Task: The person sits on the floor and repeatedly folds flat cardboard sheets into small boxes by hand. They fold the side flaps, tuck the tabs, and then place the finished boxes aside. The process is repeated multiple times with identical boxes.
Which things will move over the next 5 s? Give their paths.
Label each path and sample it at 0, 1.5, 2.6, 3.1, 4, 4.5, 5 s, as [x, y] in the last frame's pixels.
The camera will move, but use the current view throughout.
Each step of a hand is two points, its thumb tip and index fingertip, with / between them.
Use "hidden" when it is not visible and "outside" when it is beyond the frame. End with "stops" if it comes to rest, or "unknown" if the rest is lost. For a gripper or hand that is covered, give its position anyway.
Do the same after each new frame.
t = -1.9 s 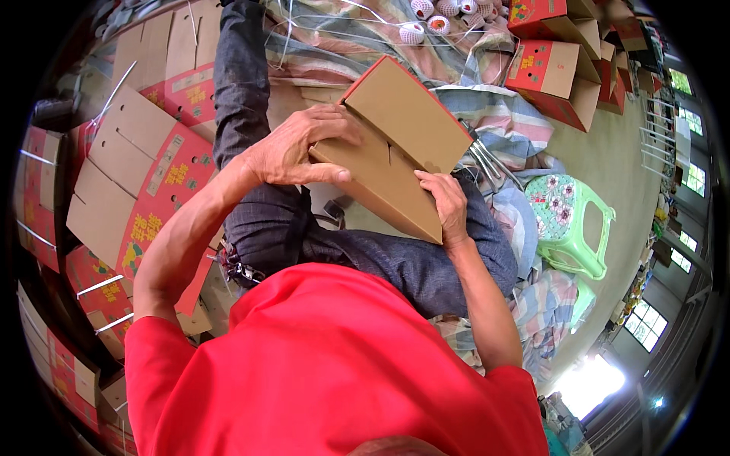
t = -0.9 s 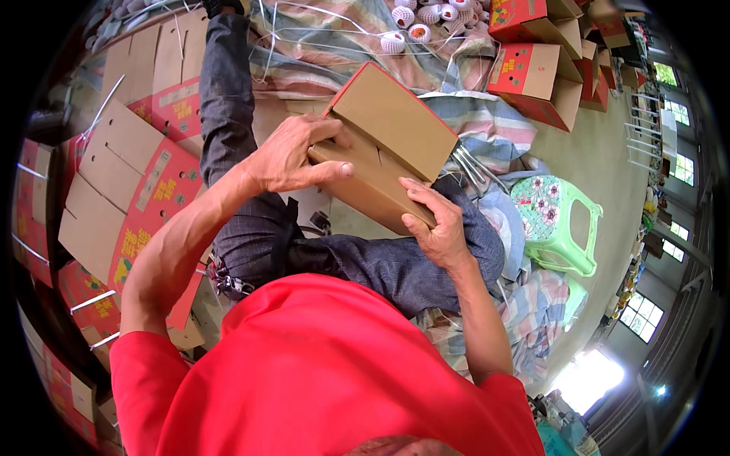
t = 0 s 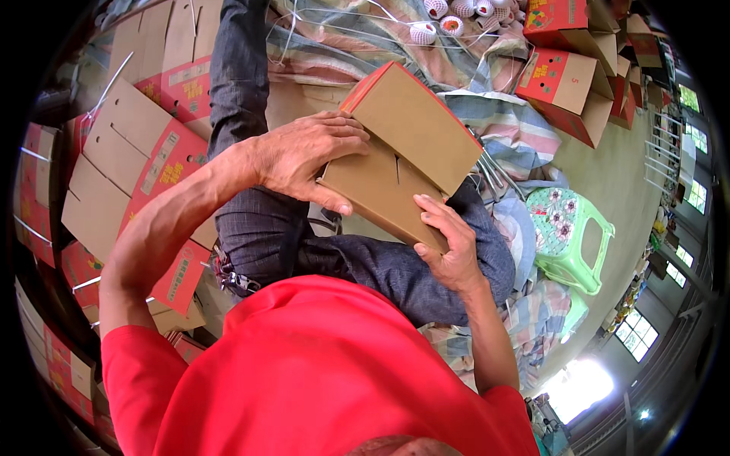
red and brown cardboard fruit box: [399, 154] [397, 157] [391, 152] [382, 57] [362, 122] [362, 113] [361, 112]
left hand: [344, 214]/[363, 147] [384, 166]/[357, 137] [375, 135]/[358, 81] [359, 192]/[380, 166] [314, 195]/[317, 188] [321, 120]/[325, 109] [320, 131]/[330, 105]
right hand: [411, 247]/[425, 217] [422, 222]/[442, 201] [438, 178]/[439, 163] [402, 160]/[405, 147] [429, 141]/[430, 130] [415, 142]/[415, 129] [410, 138]/[414, 124]

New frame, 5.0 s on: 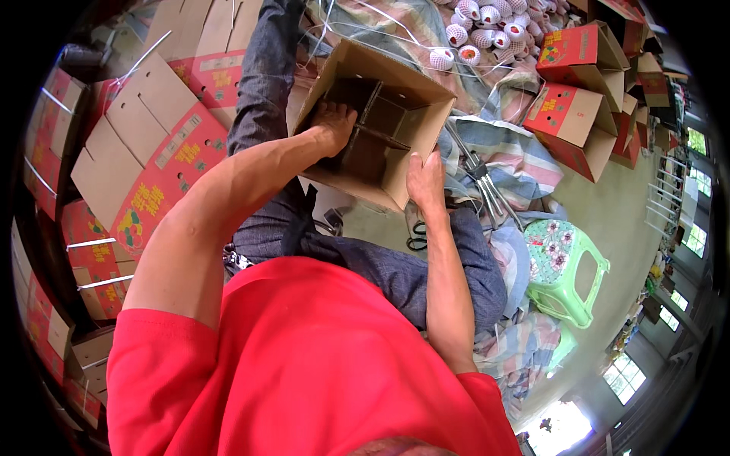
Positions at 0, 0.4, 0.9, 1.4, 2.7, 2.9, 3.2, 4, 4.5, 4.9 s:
red and brown cardboard fruit box: [374, 123] [382, 125] [369, 107] [480, 42] hidden hidden hidden hidden hidden hidden
red and brown cardboard fruit box: [152, 157] [152, 157] [152, 157] [152, 157] [152, 157] [152, 157] [153, 174] [127, 149] outside [520, 166]
left hand: [333, 137]/[346, 114] [340, 131]/[353, 92] [312, 173]/[324, 162] [419, 106]/[431, 89] [163, 209]/[134, 219] [160, 225]/[134, 243] [154, 234]/[137, 251] [101, 189]/[109, 182] [204, 115]/[209, 103] [335, 213]/[354, 195]
right hand: [417, 151]/[422, 139] [417, 175]/[417, 183] [480, 129]/[474, 110] [581, 194]/[593, 190] [424, 143]/[426, 129] [424, 145]/[429, 132] [423, 143]/[429, 129] [404, 135]/[407, 120] [493, 80]/[499, 67] [681, 157]/[654, 119]

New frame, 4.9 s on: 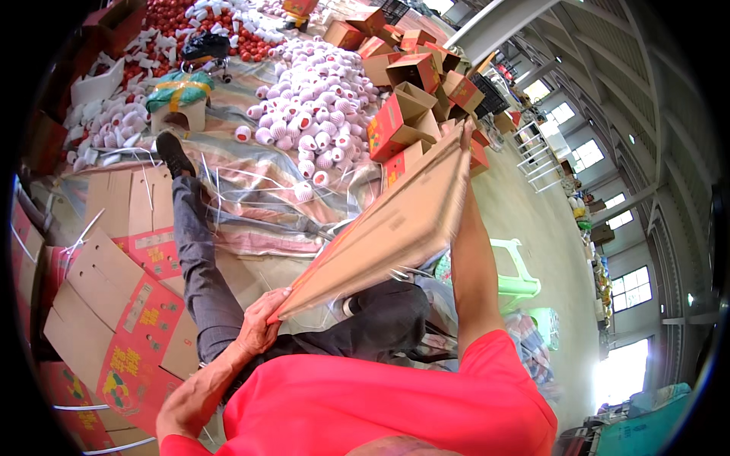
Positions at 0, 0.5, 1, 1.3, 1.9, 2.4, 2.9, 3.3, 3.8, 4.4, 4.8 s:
red and brown cardboard fruit box: [388, 228] [369, 277] [368, 261] [371, 265] [342, 255] [334, 258] [324, 236] [321, 246] [325, 257] [325, 267] [322, 270]
left hand: [283, 313]/[290, 291] [298, 352]/[310, 307] [372, 336]/[392, 307] [372, 330]/[396, 304] [303, 318]/[290, 286] [287, 300]/[279, 278] [272, 228]/[266, 220] [340, 223]/[329, 222] [337, 254]/[335, 245] [324, 270]/[319, 269] [292, 258]/[289, 225]
right hand: [474, 125]/[452, 125] [457, 160]/[432, 153] [437, 140]/[414, 134] [438, 143]/[419, 141] [404, 172]/[397, 162] [383, 153]/[371, 155] [362, 190]/[355, 194] [328, 226]/[316, 218] [336, 235]/[325, 217] [337, 242]/[340, 218] [335, 245]/[335, 216]

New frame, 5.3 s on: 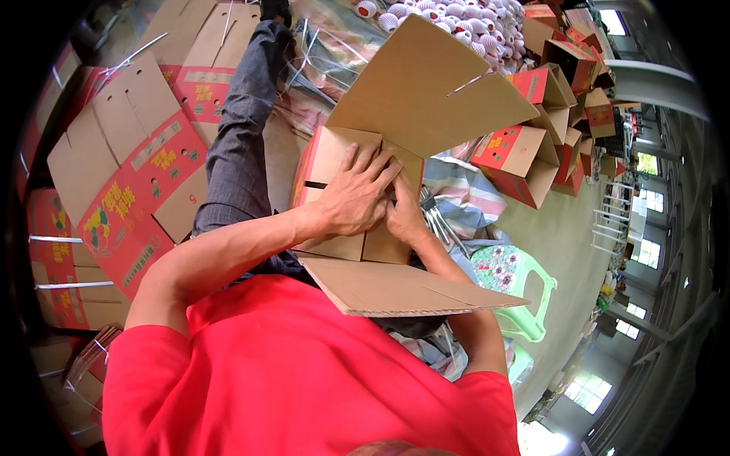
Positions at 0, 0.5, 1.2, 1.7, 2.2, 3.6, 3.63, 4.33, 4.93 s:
red and brown cardboard fruit box: [365, 194] [363, 198] [356, 181] [355, 187] [380, 184] [350, 191] [350, 191] [353, 206] [358, 206]
left hand: [382, 200]/[393, 168] [369, 211]/[383, 179] [334, 179]/[342, 122] [268, 209]/[253, 193] [349, 181]/[388, 196] [276, 212]/[319, 192] [275, 212]/[317, 192] [283, 220]/[321, 195] [287, 210]/[316, 206]
right hand: [376, 194]/[382, 162] [383, 206]/[395, 186] [385, 206]/[411, 186] [385, 202]/[409, 184] [395, 197]/[413, 179] [376, 234]/[380, 225] [373, 238]/[377, 231] [364, 256]/[369, 249] [369, 253]/[377, 243]

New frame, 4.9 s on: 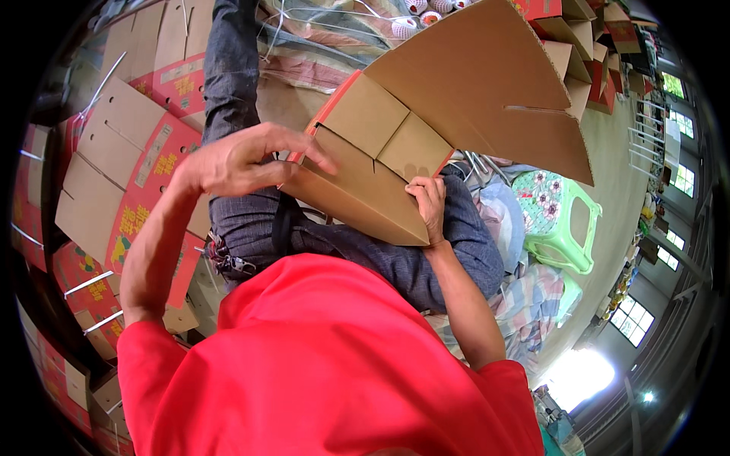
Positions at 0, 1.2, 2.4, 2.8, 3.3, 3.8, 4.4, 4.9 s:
red and brown cardboard fruit box: [376, 157] [383, 145] [387, 144] [383, 135] [374, 139] [367, 139] [364, 156] [358, 164]
left hand: [292, 189]/[324, 173] [374, 97]/[352, 52] [378, 127]/[390, 101] [389, 96]/[395, 69] [360, 103]/[364, 76] [354, 107]/[356, 78] [375, 99]/[410, 78] [375, 106]/[389, 90]
right hand: [401, 202]/[408, 189] [407, 181]/[411, 164] [401, 177]/[406, 164] [400, 172]/[403, 159] [394, 177]/[405, 155] [440, 152]/[475, 111] [439, 159]/[458, 118] [432, 168]/[453, 129]

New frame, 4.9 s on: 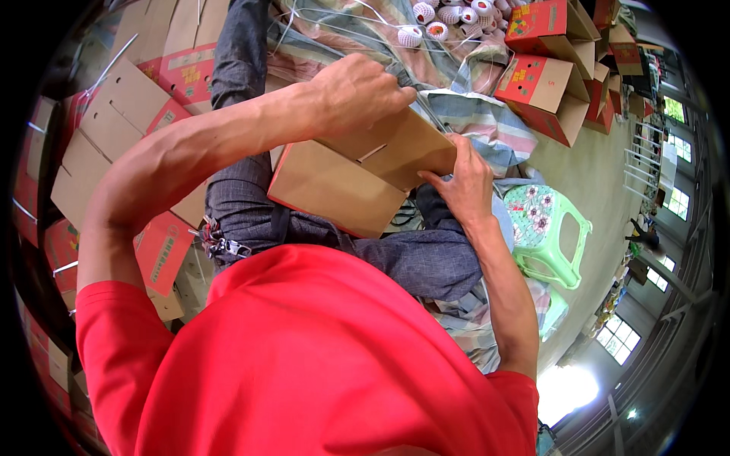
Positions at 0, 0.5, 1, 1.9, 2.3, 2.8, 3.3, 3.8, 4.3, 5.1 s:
red and brown cardboard fruit box: [356, 162] [359, 157] [357, 162] [355, 171] [352, 174] [356, 165] [364, 151] [395, 141] [383, 137] [381, 158]
left hand: [377, 108]/[393, 93] [384, 93]/[394, 79] [385, 106]/[391, 94] [366, 123]/[376, 109] [359, 131]/[372, 117] [346, 164]/[372, 129] [321, 112]/[308, 84] [343, 106]/[341, 103] [362, 209]/[369, 202] [350, 161]/[356, 147]
right hand: [426, 173]/[450, 136] [403, 193]/[388, 174] [392, 201]/[380, 185] [415, 170]/[421, 130] [413, 176]/[420, 138] [391, 187]/[401, 149] [378, 176]/[406, 139] [444, 181]/[462, 159] [472, 136]/[462, 124] [432, 151]/[460, 141]

